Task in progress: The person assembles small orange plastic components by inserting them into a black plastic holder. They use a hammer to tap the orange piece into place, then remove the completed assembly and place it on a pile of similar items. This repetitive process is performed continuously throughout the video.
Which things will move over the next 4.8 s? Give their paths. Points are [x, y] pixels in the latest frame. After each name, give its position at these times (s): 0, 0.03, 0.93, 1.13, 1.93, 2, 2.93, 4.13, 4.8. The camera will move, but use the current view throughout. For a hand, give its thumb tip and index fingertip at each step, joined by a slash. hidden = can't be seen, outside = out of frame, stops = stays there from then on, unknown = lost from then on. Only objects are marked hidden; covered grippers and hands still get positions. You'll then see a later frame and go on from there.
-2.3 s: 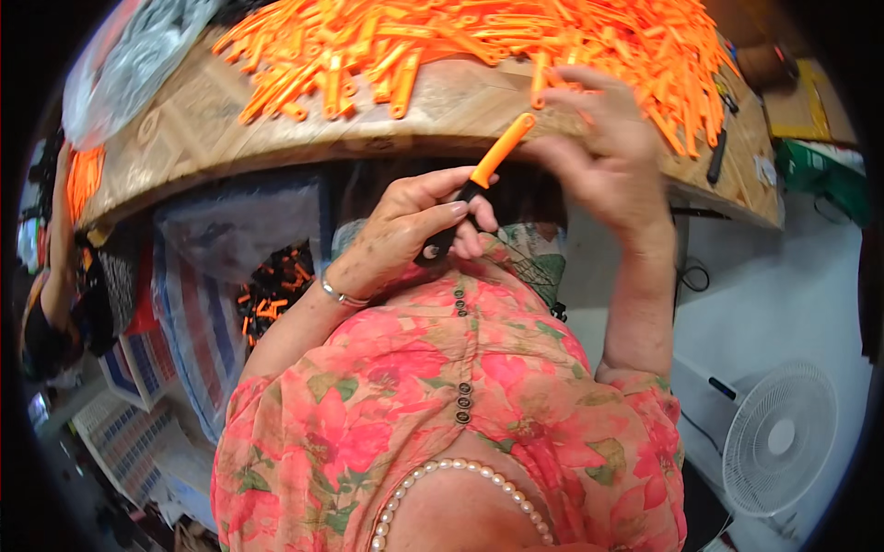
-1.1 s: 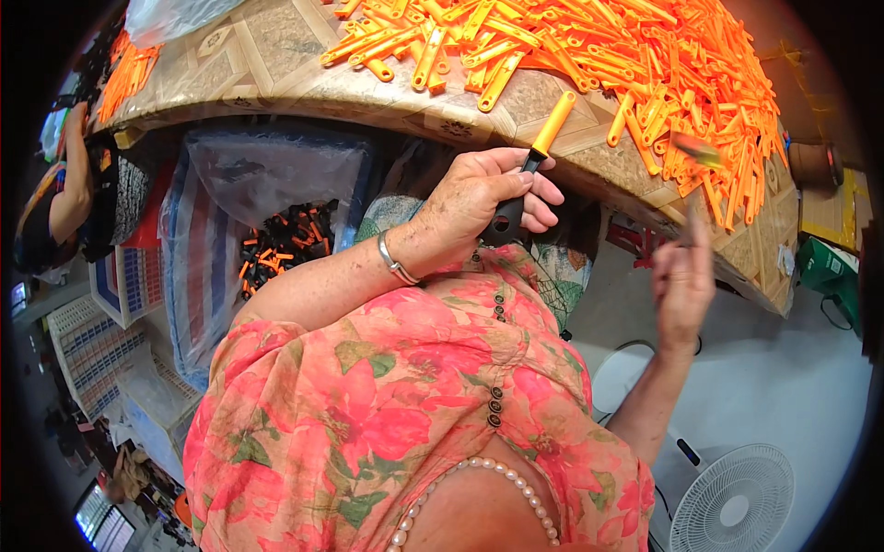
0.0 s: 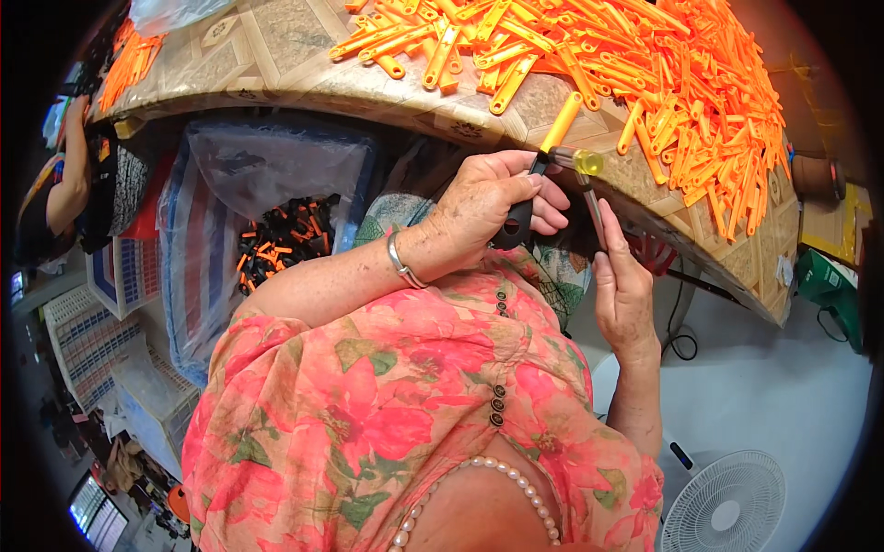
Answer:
small hammer with yellow tip: [595, 210] [594, 210] [597, 194] [755, 214] [758, 235] stops
black pasta server with orange handle: [537, 168] [536, 168] [534, 164] [538, 168] [612, 185] [615, 162] [542, 121] [453, 54] outside
orange plastic handle half: [562, 121] [561, 121] [561, 122] [569, 132] [624, 217] [635, 198] hidden hidden hidden
pile of orange plastic handle pieces: [628, 66] [628, 66] [628, 66] [628, 66] [628, 66] [628, 66] [628, 66] [615, 25] [647, 9]
left hand: [543, 176]/[560, 174] [544, 176]/[560, 174] [537, 172]/[555, 171] [535, 175]/[558, 177] [597, 162]/[638, 152] [602, 147]/[642, 127] [552, 125]/[563, 130] [478, 67]/[478, 75] outside
right hand: [601, 256]/[606, 202] [596, 256]/[600, 202] [613, 234]/[622, 184] [728, 239]/[751, 216] [630, 211]/[624, 179] [638, 206]/[634, 173] [684, 166]/[703, 158] [534, 109]/[527, 61] [585, 45]/[579, 15]

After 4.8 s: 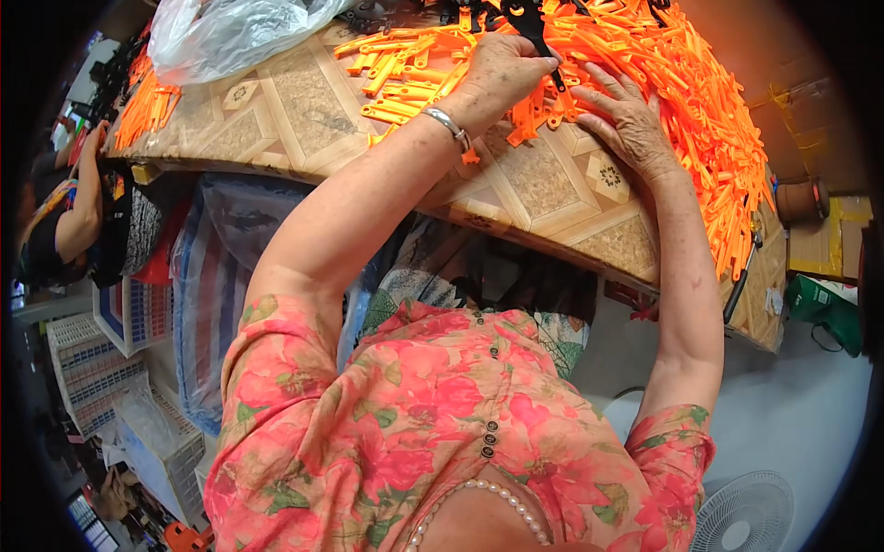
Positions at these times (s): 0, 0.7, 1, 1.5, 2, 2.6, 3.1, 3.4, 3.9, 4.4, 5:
black pasta server with orange handle: [544, 55] [435, 119] [503, 88] [503, 158] [551, 191] [551, 202] [558, 206] [559, 208] [560, 212] [560, 216] [557, 218]
orange plastic handle half: hidden hidden hidden [594, 154] [594, 226] [586, 237] [590, 238] [595, 238] [593, 242] [603, 264] [601, 262]
pile of orange plastic handle pieces: [635, 83] [617, 81] [629, 78] [646, 135] stops
left hand: [552, 65]/[549, 67] [444, 129]/[451, 125] [521, 94]/[524, 97] [506, 157]/[522, 154] [565, 205]/[572, 197] [565, 213]/[573, 204] [571, 222]/[579, 214] [574, 223]/[584, 214] [576, 227]/[586, 216] [578, 242]/[588, 220] [580, 251]/[589, 226]
right hand: [579, 121]/[573, 91] [643, 183]/[645, 148] [644, 158]/[649, 129] [599, 158]/[604, 143] [596, 238]/[600, 212] [583, 248]/[590, 216] [590, 249]/[599, 221] [594, 250]/[606, 225] [589, 252]/[601, 228] [591, 262]/[596, 242] [592, 262]/[594, 248]

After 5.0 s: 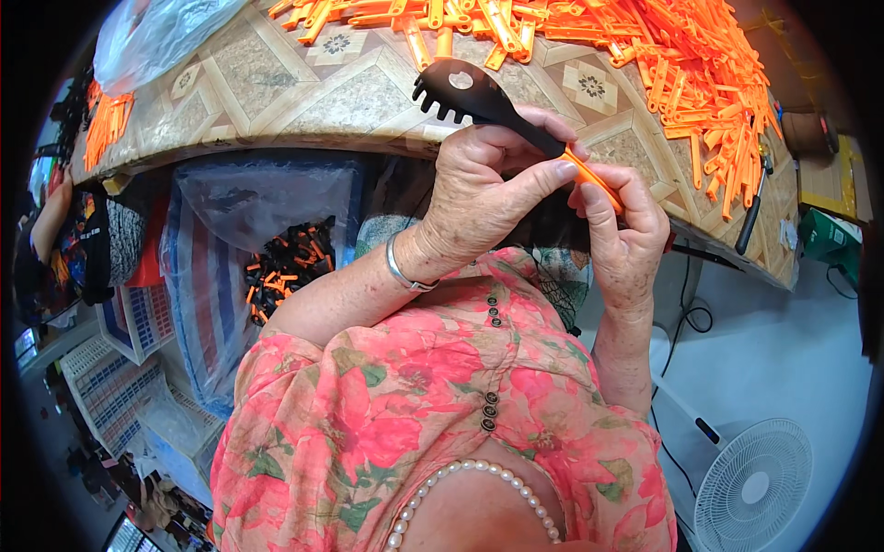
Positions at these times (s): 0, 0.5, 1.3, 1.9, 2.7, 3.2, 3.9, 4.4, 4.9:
small hammer with yellow tip: [756, 203] [756, 203] [755, 199] [608, 220] [614, 220] [769, 219] [762, 216] stops
black pasta server with orange handle: [532, 134] [529, 138] [537, 179] [546, 180] [545, 174] [247, 254] hidden hidden hidden
orange plastic handle half: [593, 181] [580, 182] [568, 145] [579, 130] [571, 132] [219, 239] hidden hidden hidden
orange plastic handle half: hidden hidden hidden hidden hidden hidden hidden [463, 15] [575, 155]
left hand: [564, 169]/[571, 138] [560, 183]/[568, 153] [536, 188]/[547, 180] [549, 185]/[560, 179] [551, 176]/[561, 174] [248, 241]/[243, 233] [517, 37]/[489, 1] [482, 20]/outside [592, 159]/[587, 132]
right hand: [582, 182]/[583, 167] [565, 191]/[569, 182] [738, 213]/[759, 207] [614, 271]/[628, 234] [617, 265]/[633, 230] [749, 229]/[767, 224] [695, 221]/[723, 204] [685, 193]/[708, 177] [674, 173]/[681, 165]

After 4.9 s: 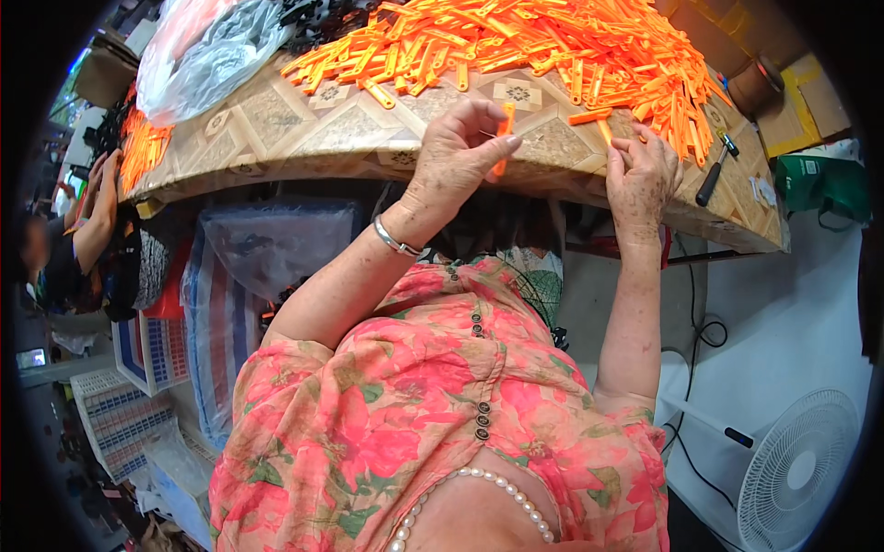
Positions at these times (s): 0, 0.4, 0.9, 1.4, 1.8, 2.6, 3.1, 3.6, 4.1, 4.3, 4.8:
orange plastic handle half: [503, 141] [516, 158] [508, 107] [510, 92] stops
orange plastic handle: [608, 135] [595, 141] [599, 135] [594, 155] [595, 157] [598, 159] [599, 160] [580, 188] [585, 243] [582, 235] [587, 236]
black pasta server head: hidden hidden hidden hidden hidden outside [497, 42] [503, 142] [501, 237] [555, 230] [563, 234]
left hand: [516, 139]/[510, 122] [515, 149]/[526, 137] [510, 86]/[508, 61] [473, 43]/[460, 23] [441, 1]/outside outside [535, 79]/[545, 72] [559, 182]/[567, 167] [537, 205]/[557, 199] [546, 243]/[562, 228] [560, 246]/[562, 249]
right hand: [613, 151]/[619, 142] [608, 150]/[604, 136] [612, 143]/[613, 135] [607, 165]/[611, 157] [601, 164]/[609, 156] [604, 165]/[610, 159] [607, 166]/[602, 146] [589, 193]/[586, 181] [598, 237]/[591, 230] [592, 235]/[586, 221] [587, 245]/[586, 216]

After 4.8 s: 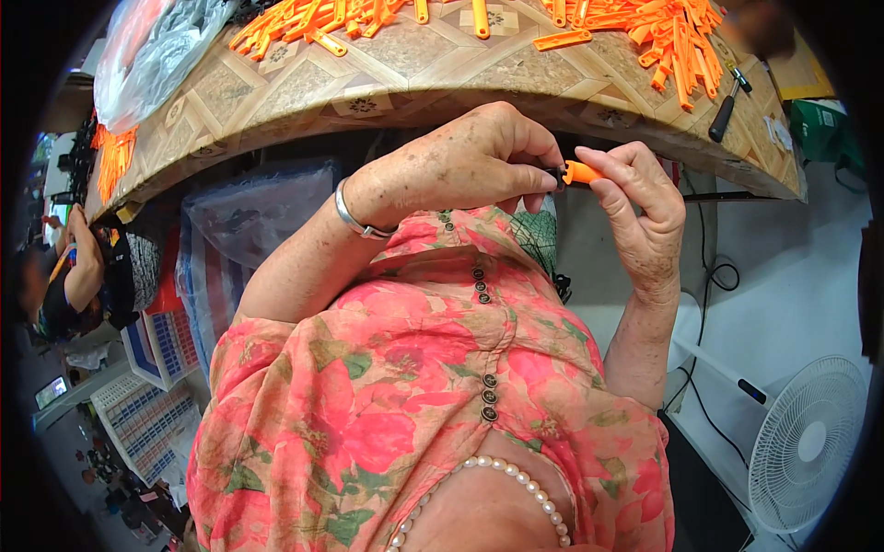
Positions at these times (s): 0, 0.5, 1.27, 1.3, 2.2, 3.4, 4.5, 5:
small hammer with yellow tip: [728, 102] [728, 102] [728, 102] [728, 102] [728, 102] [728, 102] [735, 105] [613, 81]
orange plastic handle: [584, 174] [585, 181] [573, 191] [573, 191] [576, 201] [569, 196] [461, 69] [462, 72]
black pasta server head: [555, 172] [555, 183] [546, 182] [546, 182] [534, 189] hidden [451, 166] [450, 166]
left hand: [552, 187]/[556, 190] [551, 196]/[557, 197] [537, 194]/[546, 194] [536, 194]/[545, 194] [538, 207]/[529, 186] [533, 191]/[529, 177] [462, 98]/[481, 120] [458, 114]/[478, 122]
right hand: [585, 185]/[582, 151] [583, 197]/[579, 161] [577, 205]/[573, 169] [577, 205]/[573, 169] [569, 207]/[568, 192] [561, 188]/[565, 193] [724, 115]/[739, 106] [625, 142]/[621, 102]

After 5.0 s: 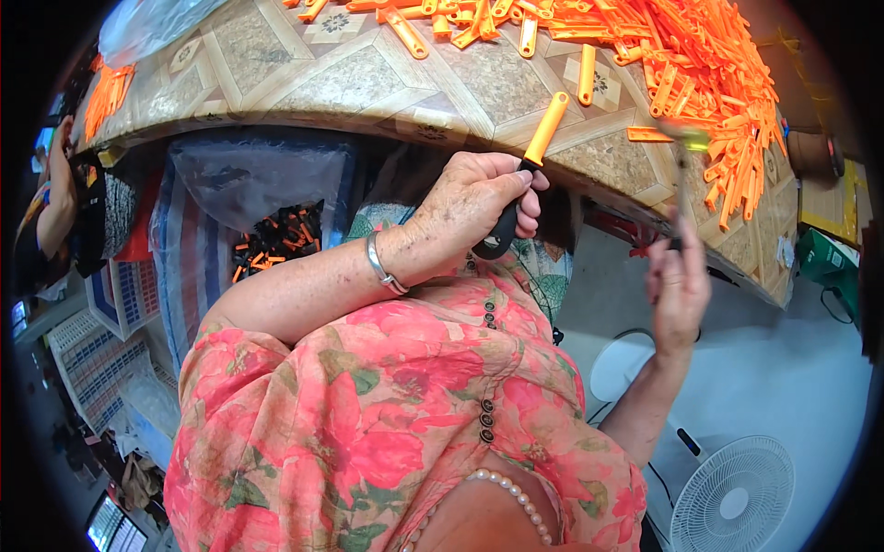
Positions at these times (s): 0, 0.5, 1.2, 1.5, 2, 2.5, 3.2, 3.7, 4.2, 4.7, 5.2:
small hammer with yellow tip: [681, 196] [592, 205] [572, 213] [597, 216] [576, 199] [590, 198] [583, 187] [610, 200] [564, 192] [601, 193] [772, 248]
orange plastic handle: [547, 128] [545, 127] [537, 118] [535, 117] [533, 116] [532, 115] [532, 116] [530, 117] [532, 110] [530, 114] [617, 183]
black pasta server head: [503, 225] [500, 224] [500, 222] [499, 221] [498, 221] [498, 220] [496, 220] [493, 223] [493, 218] [491, 217] [541, 201]
left hand: [528, 174]/[543, 187] [528, 171]/[541, 188] [524, 165]/[539, 182] [523, 162]/[537, 176] [523, 161]/[537, 178] [522, 161]/[537, 175] [522, 159]/[536, 173] [519, 164]/[532, 178] [519, 159]/[533, 173] [517, 161]/[530, 172] [545, 204]/[564, 192]
right hand: [664, 252]/[675, 210] [604, 267]/[605, 215] [594, 272]/[591, 222] [599, 272]/[603, 220] [597, 265]/[587, 208] [600, 262]/[603, 202] [597, 245]/[595, 188] [608, 267]/[618, 208] [587, 258]/[582, 201] [601, 254]/[616, 200] [750, 262]/[775, 246]

